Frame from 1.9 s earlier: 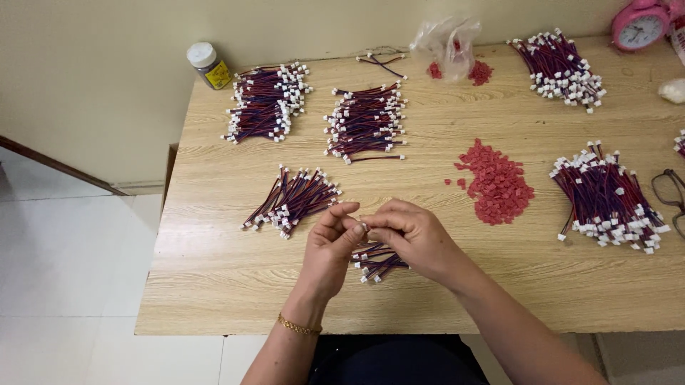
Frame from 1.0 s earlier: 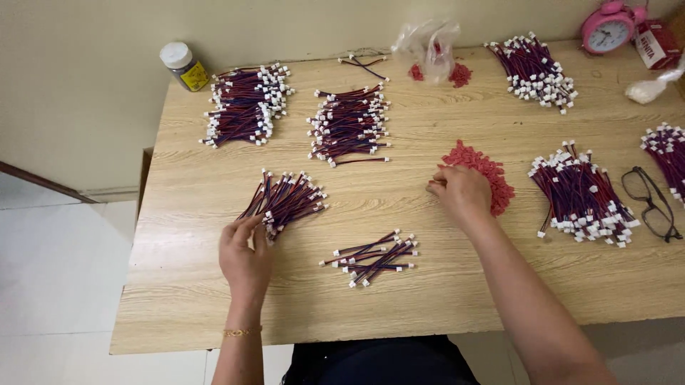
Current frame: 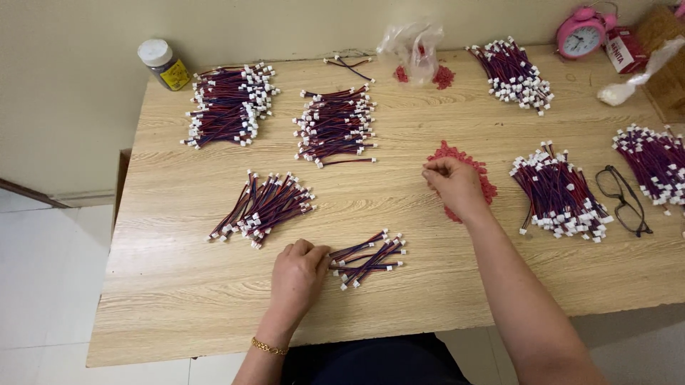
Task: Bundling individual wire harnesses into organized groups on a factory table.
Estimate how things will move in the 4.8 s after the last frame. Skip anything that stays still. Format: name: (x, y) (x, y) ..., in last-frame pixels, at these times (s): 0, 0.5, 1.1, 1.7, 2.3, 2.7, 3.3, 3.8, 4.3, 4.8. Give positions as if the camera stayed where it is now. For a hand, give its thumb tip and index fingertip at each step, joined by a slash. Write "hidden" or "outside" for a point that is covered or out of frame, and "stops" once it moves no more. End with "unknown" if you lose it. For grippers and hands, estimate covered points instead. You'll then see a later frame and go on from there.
red and blue wire harness with white connectors: (356, 246) (356, 242) (355, 205) (353, 219) (347, 226) (348, 232) (346, 235) (339, 235) (339, 264) (348, 272)
small red tab: (424, 167) (436, 167) (378, 195) (363, 216) (343, 229) (342, 234) (345, 238) (336, 237) hidden hidden
left hand: (329, 259)/(328, 250) (331, 260)/(329, 256) (334, 228)/(336, 216) (334, 225)/(335, 214) (332, 227)/(326, 209) (335, 232)/(328, 210) (340, 237)/(333, 214) (331, 239)/(326, 215) (339, 269)/(336, 237) (345, 280)/(347, 263)
right hand: (427, 175)/(427, 166) (438, 174)/(437, 165) (378, 207)/(378, 195) (365, 221)/(361, 216) (346, 231)/(343, 223) (341, 238)/(339, 231) (346, 240)/(342, 232) (340, 241)/(332, 234) (339, 276)/(339, 269) (355, 285)/(350, 275)

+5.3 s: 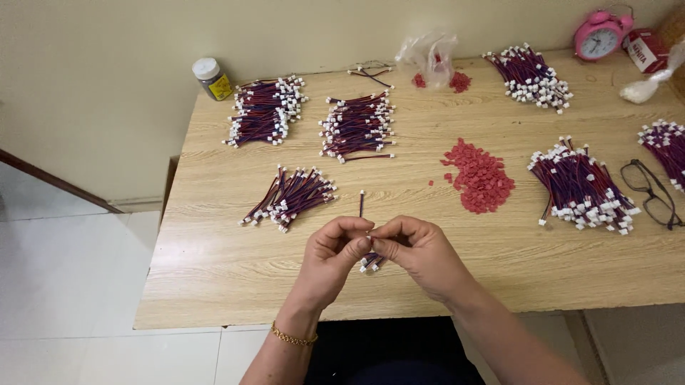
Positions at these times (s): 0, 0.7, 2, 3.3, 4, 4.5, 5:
red and blue wire harness with white connectors: (369, 237) (382, 281) (361, 231) (356, 204) (371, 176) (387, 195) (363, 209)
small red tab: hidden hidden (420, 166) (421, 173) (365, 180) (349, 186) (343, 198)
left hand: (369, 241)/(370, 225) (378, 291)/(381, 273) (350, 248)/(347, 240) (330, 226)/(331, 220) (349, 205)/(347, 195) (351, 206)/(349, 196) (349, 213)/(342, 198)
right hand: (369, 242)/(371, 237) (385, 291)/(381, 289) (377, 240)/(363, 244) (423, 175)/(427, 177) (376, 193)/(374, 187) (360, 203)/(357, 194) (352, 210)/(349, 206)

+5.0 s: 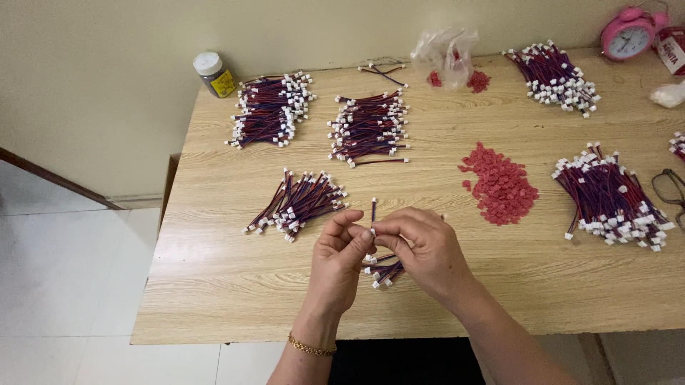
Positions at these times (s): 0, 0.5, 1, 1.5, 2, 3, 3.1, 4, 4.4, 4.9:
red and blue wire harness with white connectors: (385, 230) (378, 235) (377, 256) (296, 204) hidden hidden hidden hidden hidden hidden
red and blue wire harness with white connectors: (372, 220) (372, 220) (372, 220) (372, 220) (372, 220) (383, 222) (381, 218) (393, 209) (397, 216) (399, 230)
small red tab: hidden hidden hidden hidden (453, 186) (453, 186) (450, 185) (379, 231) (372, 235) (371, 244)
left hand: (369, 233)/(361, 215) (368, 236)/(361, 218) (379, 262)/(378, 236) (292, 213)/(294, 204) (379, 256)/(364, 241) (365, 248)/(364, 241) (363, 241)/(364, 234) (356, 231)/(362, 223) (358, 234)/(358, 223) (367, 240)/(361, 221)
right hand: (375, 232)/(372, 229) (372, 238)/(370, 228) (377, 262)/(377, 257) (460, 183)/(469, 175) (467, 184)/(469, 178) (465, 191)/(463, 181) (454, 189)/(456, 180) (386, 244)/(380, 228) (375, 237)/(371, 229) (372, 247)/(370, 244)

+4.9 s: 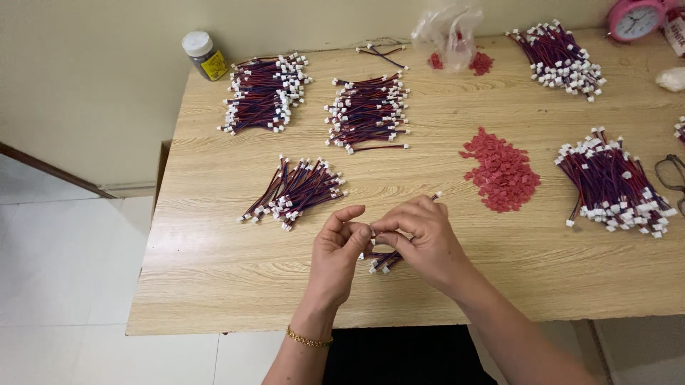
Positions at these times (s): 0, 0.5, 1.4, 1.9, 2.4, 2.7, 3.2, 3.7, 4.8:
red and blue wire harness with white connectors: (402, 217) (402, 222) (391, 228) (361, 217) (332, 207) stops
red and blue wire harness with white connectors: (406, 240) (406, 240) (406, 240) (406, 240) (403, 239) (395, 226) (417, 231) (391, 212) (401, 207)
small red tab: hidden hidden hidden hidden hidden hidden (438, 183) (392, 214) (379, 216)
left hand: (369, 228)/(362, 208) (372, 232)/(366, 208) (370, 237)/(365, 207) (321, 221)/(321, 210) (373, 244)/(372, 237) (371, 230)/(368, 223) (390, 234)/(393, 229) (372, 218)/(368, 209) (368, 219)/(360, 205)
right hand: (374, 235)/(373, 232) (377, 237)/(378, 232) (370, 243)/(369, 238) (465, 179)/(468, 174) (464, 172)/(468, 172) (465, 166)/(463, 162) (441, 190)/(440, 178) (393, 219)/(395, 209) (381, 216)/(377, 209)

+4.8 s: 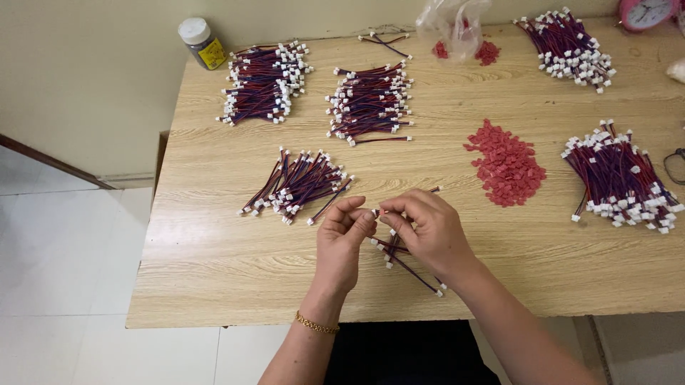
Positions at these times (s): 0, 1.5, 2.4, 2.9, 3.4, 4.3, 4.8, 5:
red and blue wire harness with white connectors: (405, 203) (382, 222) (305, 187) hidden hidden hidden hidden hidden
red and blue wire harness with white connectors: hidden hidden (396, 245) (402, 245) (418, 239) (428, 198) (387, 224) (387, 224)
small red tab: hidden hidden hidden hidden (469, 155) (392, 219) (387, 225) (387, 225)
left hand: (370, 214)/(362, 200) (374, 223)/(368, 202) (302, 197)/(301, 191) (393, 238)/(393, 223) (397, 240)/(394, 235) (393, 229)/(387, 218) (377, 222)/(379, 214) (376, 224)/(375, 212)
right hand: (384, 212)/(380, 204) (382, 225)/(379, 219) (467, 176)/(466, 166) (474, 164)/(480, 162) (471, 161)/(475, 154) (391, 222)/(390, 214) (388, 224)/(385, 222) (388, 224)/(383, 220)

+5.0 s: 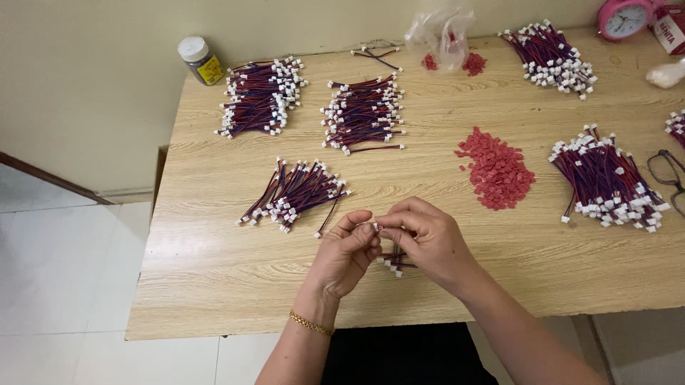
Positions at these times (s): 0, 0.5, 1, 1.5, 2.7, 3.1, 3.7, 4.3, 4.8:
red and blue wire harness with white connectors: (380, 227) (381, 227) (382, 230) (376, 236) (379, 238) (372, 230) (317, 201) (329, 203) (329, 203)
red and blue wire harness with white connectors: hidden hidden hidden hidden hidden hidden (392, 252) (388, 251) (383, 217)
left hand: (370, 229)/(369, 217) (371, 227)/(368, 215) (375, 231)/(369, 215) (372, 237)/(371, 226) (378, 236)/(375, 214) (376, 235)/(374, 221) (311, 214)/(312, 211) (363, 246)/(365, 242) (365, 230)/(371, 231)
right hand: (380, 227)/(376, 223) (382, 230)/(381, 221) (383, 232)/(379, 226) (372, 237)/(375, 232) (379, 239)/(379, 235) (376, 229)/(375, 234) (459, 169)/(465, 164) (448, 169)/(451, 161) (403, 220)/(400, 206)

